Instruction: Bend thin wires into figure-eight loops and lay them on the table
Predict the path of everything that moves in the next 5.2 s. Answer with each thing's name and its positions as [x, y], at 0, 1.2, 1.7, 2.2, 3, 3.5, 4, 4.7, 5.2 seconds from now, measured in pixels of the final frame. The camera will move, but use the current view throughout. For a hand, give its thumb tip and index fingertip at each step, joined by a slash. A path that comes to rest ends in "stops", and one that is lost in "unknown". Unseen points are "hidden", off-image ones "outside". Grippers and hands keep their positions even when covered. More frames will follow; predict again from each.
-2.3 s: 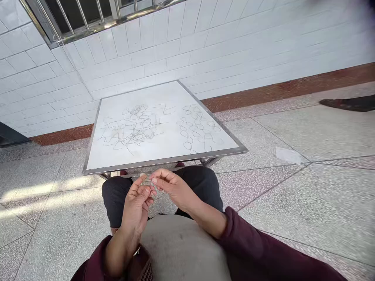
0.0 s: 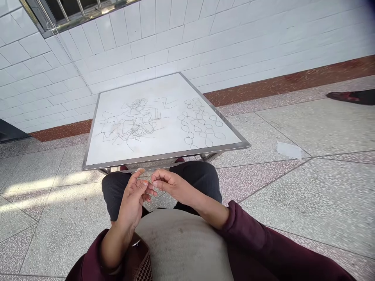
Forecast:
left hand: [148, 179]/[145, 170] [155, 188]/[151, 172] [156, 187]/[155, 174] [139, 177]/[133, 165] [140, 178]/[132, 167] [140, 179]/[133, 168] [142, 180]/[135, 167] [146, 181]/[138, 166] [152, 184]/[145, 168]
right hand: [152, 182]/[155, 185] [154, 187]/[158, 192] [154, 186]/[157, 192] [158, 179]/[153, 185] [156, 183]/[155, 188] [154, 183]/[156, 187] [154, 182]/[155, 186] [153, 184]/[150, 183] [153, 181]/[152, 187]

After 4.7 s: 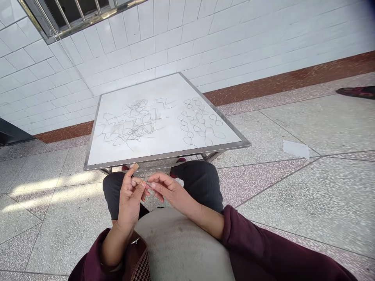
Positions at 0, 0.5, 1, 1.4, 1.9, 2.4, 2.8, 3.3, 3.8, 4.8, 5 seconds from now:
thin dark wire: [147, 184] [151, 185] [151, 185] [152, 187] [153, 187] [151, 188] [151, 189] [152, 190] [151, 189] [153, 193] [153, 193]
left hand: [143, 181]/[136, 166] [150, 183]/[144, 168] [149, 183]/[144, 168] [152, 186]/[146, 170] [151, 184]/[146, 170] [150, 183]/[143, 168] [151, 184]/[142, 168] [152, 184]/[144, 169] [149, 187]/[143, 168] [155, 189]/[146, 170] [155, 190]/[146, 170]
right hand: [151, 183]/[148, 182] [150, 180]/[150, 186] [151, 180]/[154, 184] [152, 180]/[152, 180] [152, 177]/[154, 183] [150, 180]/[153, 185] [150, 182]/[154, 187] [150, 182]/[154, 187] [151, 183]/[149, 187] stops

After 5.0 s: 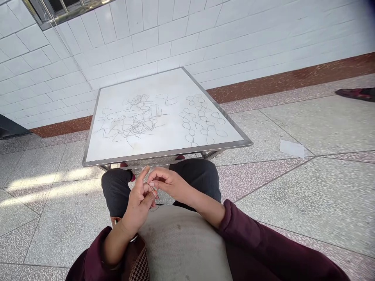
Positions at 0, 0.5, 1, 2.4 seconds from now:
thin dark wire: [154, 191] [152, 186] [153, 187] [148, 180]
left hand: [156, 188]/[146, 167] [153, 186]/[144, 167] [153, 187]/[144, 168] [139, 176]/[137, 165]

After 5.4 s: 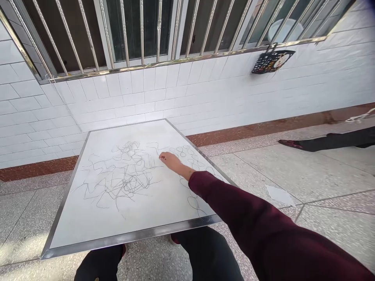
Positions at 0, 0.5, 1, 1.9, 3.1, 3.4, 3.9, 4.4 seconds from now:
thin dark wire: [161, 156] [156, 156] [145, 190] outside outside outside outside outside
right hand: [161, 159]/[159, 160] [154, 157]/[156, 154] [146, 189]/[146, 188] outside outside outside outside outside

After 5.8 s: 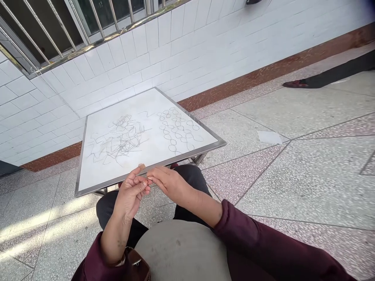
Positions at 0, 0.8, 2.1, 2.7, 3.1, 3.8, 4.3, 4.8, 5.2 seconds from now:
thin dark wire: [147, 180] [145, 182] [148, 190] [146, 190] [140, 190] [145, 188] [145, 187] [144, 186] [142, 184]
left hand: [150, 180]/[144, 166] [142, 185]/[134, 166] [147, 192]/[136, 173] [142, 191]/[126, 171] [137, 193]/[124, 181] [140, 191]/[143, 178] [140, 189]/[138, 171] [142, 187]/[142, 169] [138, 186]/[137, 167]
right hand: [150, 177]/[149, 181] [150, 177]/[150, 181] [153, 183]/[149, 179] [147, 187]/[142, 184] [144, 194]/[143, 199] [146, 188]/[147, 194] [148, 186]/[147, 192] [149, 184]/[148, 190] [148, 183]/[144, 185]

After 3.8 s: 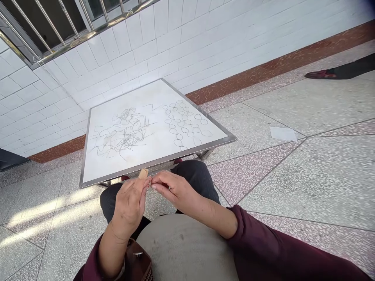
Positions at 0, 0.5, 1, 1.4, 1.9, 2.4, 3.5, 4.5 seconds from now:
thin dark wire: [150, 183] [150, 182] [150, 182] [147, 179] [146, 178] [142, 178] [141, 183] [138, 186]
left hand: [145, 186]/[149, 173] [145, 184]/[144, 167] [147, 182]/[148, 165] [143, 182]/[143, 163] [141, 179]/[135, 162] [133, 174]/[125, 160] [134, 175]/[130, 161] [132, 181]/[123, 172]
right hand: [152, 183]/[153, 190] [154, 182]/[153, 187] [154, 180]/[153, 185] [153, 179]/[149, 180] [152, 176]/[149, 177] [152, 180]/[150, 181] [148, 180]/[151, 186] [145, 199]/[143, 202]

